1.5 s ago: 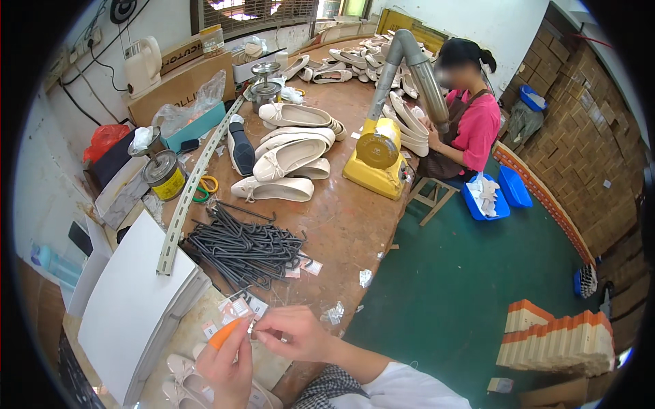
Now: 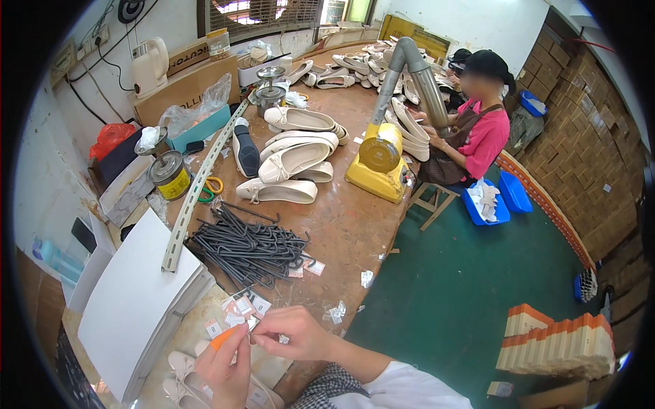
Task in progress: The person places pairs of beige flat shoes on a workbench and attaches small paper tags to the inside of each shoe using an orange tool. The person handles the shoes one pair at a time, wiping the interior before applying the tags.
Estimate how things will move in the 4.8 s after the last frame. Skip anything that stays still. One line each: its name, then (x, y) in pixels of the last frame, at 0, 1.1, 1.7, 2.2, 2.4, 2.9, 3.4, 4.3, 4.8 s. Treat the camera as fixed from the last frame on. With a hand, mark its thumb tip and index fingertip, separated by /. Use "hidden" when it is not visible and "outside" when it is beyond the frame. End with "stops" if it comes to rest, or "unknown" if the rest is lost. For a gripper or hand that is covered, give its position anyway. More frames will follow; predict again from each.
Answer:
beige flat shoe with bow: (181, 395) (181, 395) (181, 395) outside outside outside outside stops
small paper tag: (252, 323) hidden outside hidden hidden hidden hidden (223, 408) outside
left hand: (241, 338)/(242, 328) (239, 380)/(233, 374) outside outside outside outside outside outside outside
right hand: (259, 339)/(258, 336) (249, 364)/(236, 356) outside (209, 399)/(207, 398) (211, 401)/(210, 400) (211, 405)/(211, 403) outside/(212, 408) outside outside

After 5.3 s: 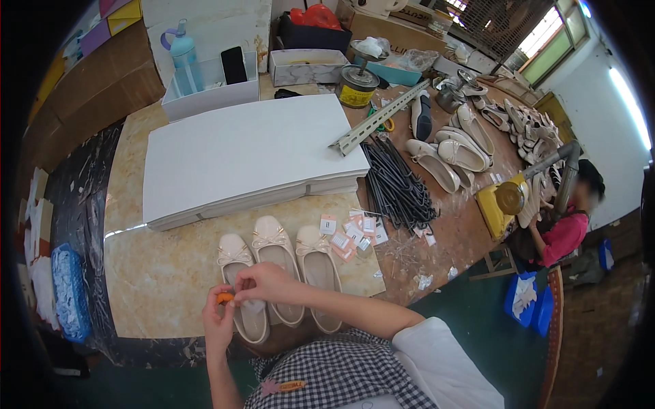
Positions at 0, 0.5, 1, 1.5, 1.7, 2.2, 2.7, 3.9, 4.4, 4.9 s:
beige flat shoe with bow: (244, 288) (244, 288) (244, 288) (242, 290) (251, 286) (254, 274) stops
beige flat shoe with bow: (319, 277) (319, 277) (319, 277) (319, 277) (319, 277) (319, 277) (319, 277) (325, 254) (339, 235) (339, 235)
small paper tag: (255, 305) (253, 303) (253, 287) (254, 271) stops
white tissue paper sheet: hidden hidden hidden hidden hidden hidden (302, 210) (320, 239) (341, 221) (341, 221)
white tissue paper sheet: hidden hidden hidden hidden hidden hidden hidden hidden (269, 176) (290, 276)
left hand: (233, 301)/(229, 288) (234, 301)/(230, 289) (236, 299)/(230, 288) (245, 321)/(226, 297) (253, 320)/(233, 294) (253, 219)/(231, 180) (324, 244)/(320, 236) (354, 302)/(336, 281) (294, 205)/(290, 201) (277, 251)/(271, 228)
right hand: (239, 299)/(243, 292) (238, 298)/(241, 292) (238, 300)/(241, 293) (344, 270)/(342, 257) (343, 247)/(340, 235) (351, 262)/(345, 242) (371, 252)/(363, 229) (323, 238)/(325, 211) (360, 248)/(362, 221) (308, 275)/(298, 234)

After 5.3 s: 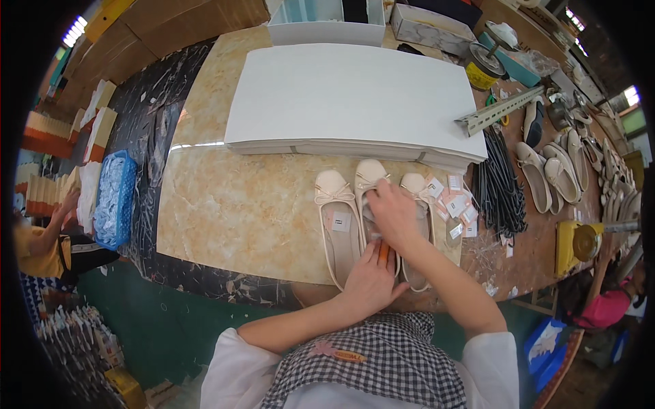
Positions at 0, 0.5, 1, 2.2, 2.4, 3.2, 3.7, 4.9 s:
beige flat shoe with bow: (339, 227) (339, 227) (339, 227) (334, 223) (333, 218) (321, 221) (301, 219) (346, 198)
beige flat shoe with bow: (375, 215) (379, 202) hidden (379, 216) stops
small paper tag: (339, 221) (339, 221) (339, 221) (339, 221) (336, 225) (324, 239) (307, 234) (348, 215)
white tissue paper sheet: (370, 208) (378, 197) stops
white tissue paper sheet: hidden hidden (419, 197) (329, 212) (330, 210) (332, 202) (309, 202) (351, 178)
left hand: (406, 284)/(389, 249) (403, 223)/(386, 205) (420, 226)/(418, 219) (382, 288)/(361, 257) (365, 282)/(351, 248) (296, 235)/(326, 225) (280, 230)/(309, 218) (331, 214)/(338, 192)
right hand: (380, 213)/(371, 193) (386, 201)/(393, 168) (446, 228)/(446, 202) (338, 210)/(341, 180) (338, 204)/(343, 173) (461, 183)/(468, 180) (444, 205)/(447, 195) (390, 245)/(383, 222)

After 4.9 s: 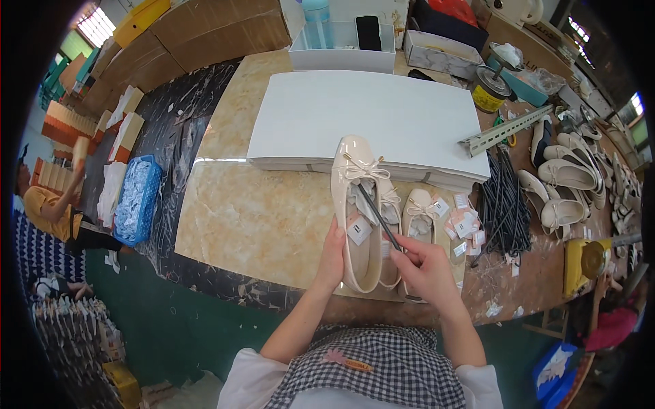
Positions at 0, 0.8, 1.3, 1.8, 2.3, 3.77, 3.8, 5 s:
beige flat shoe with bow: (357, 213) (271, 224) stops
beige flat shoe with bow: (390, 233) (390, 233) (374, 225) (365, 219) (368, 230) (220, 150) stops
beige flat shoe with bow: (419, 233) (419, 233) (419, 233) (419, 233) (419, 233) (384, 221) (384, 224) (237, 158)
white tissue paper sheet: (420, 226) (420, 226) (420, 226) (420, 226) (420, 226) (387, 197) (387, 199) hidden
white tissue paper sheet: (389, 216) (389, 216) (378, 203) (368, 202) (371, 208) (326, 218) (326, 218) hidden
white tissue paper sheet: (360, 192) (307, 208) (280, 216) (280, 216) (280, 216) (280, 216) (280, 216) hidden
black plastic support stick: (380, 218) (306, 227) (263, 232) stops
black plastic support stick: hidden hidden (414, 215) (377, 227) (367, 234) (217, 151) stops
left hand: (342, 226)/(350, 208) (323, 241)/(312, 219) (354, 239)/(370, 231) (348, 239)/(355, 220) (358, 255)/(360, 238) (370, 241)/(374, 221) (371, 242)/(375, 223) (206, 176)/(204, 165)
right hand: (394, 257)/(389, 236) (490, 239)/(493, 244) (426, 255)/(430, 236) (399, 259)/(392, 241) (383, 258)/(383, 245) (413, 264)/(412, 240) (412, 261)/(412, 237) (456, 280)/(455, 267)

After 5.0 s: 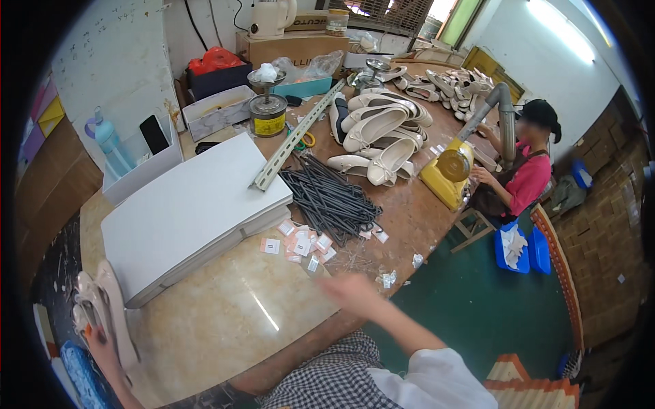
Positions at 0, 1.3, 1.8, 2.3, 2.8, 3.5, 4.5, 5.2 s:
beige flat shoe with bow: (116, 312) hidden (110, 297) stops
beige flat shoe with bow: hidden (218, 317) (206, 366) (224, 337) (217, 330) stops
beige flat shoe with bow: hidden (375, 198) (239, 308) stops
beige flat shoe with bow: hidden (352, 161) (249, 279) (274, 299) stops
clear plastic tag loop: hidden hidden hidden hidden (335, 270) (330, 283) (346, 290) (352, 272)
left hand: (109, 340)/(102, 331) (211, 310)/(221, 299) (196, 366)/(179, 356) (205, 337)/(180, 321) (323, 291)/(319, 275) (326, 288)/(323, 290) (324, 258)/(319, 246) (322, 254)/(320, 247)
right hand: (326, 288)/(317, 279) (373, 180)/(363, 178) (275, 295)/(271, 290) (345, 261)/(345, 256) (342, 271)/(343, 265) (338, 276)/(333, 278) (349, 286)/(346, 286) (357, 272)/(352, 269)

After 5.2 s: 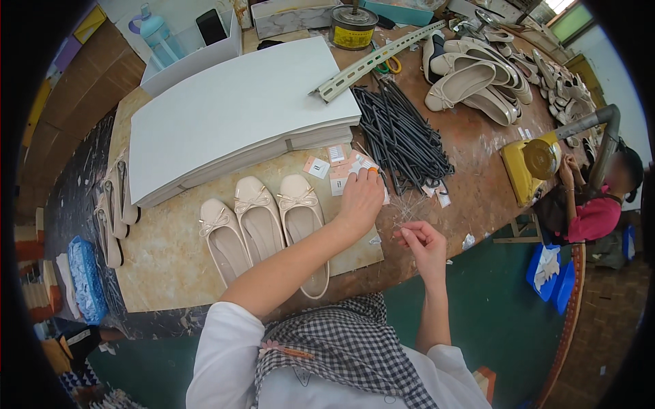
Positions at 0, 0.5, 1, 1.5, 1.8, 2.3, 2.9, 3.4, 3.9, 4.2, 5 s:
small paper tag: hidden (349, 238) (337, 239) (340, 279) (342, 302) hidden hidden hidden (339, 227) (339, 228) (326, 257)
clear plastic tag loop: (400, 229) (359, 240) (339, 240) (325, 261) (316, 273) (315, 210) (294, 257) stops
left hand: (374, 195)/(375, 187) (338, 236)/(342, 217) (327, 247)/(331, 233) (327, 282)/(325, 274) (310, 284)/(305, 274) (279, 248)/(277, 238) (283, 279)/(280, 270) (284, 274)/(285, 261) (292, 269)/(287, 262) (291, 267)/(285, 263) (280, 257)/(279, 268)
right hand: (405, 231)/(401, 226) (360, 242)/(361, 238) (343, 247)/(347, 243) (340, 276)/(336, 262) (328, 273)/(320, 266) (325, 218)/(323, 212) (313, 252)/(307, 249) (311, 253)/(308, 251) (302, 260)/(301, 256) (303, 260)/(301, 256) (312, 271)/(306, 258)

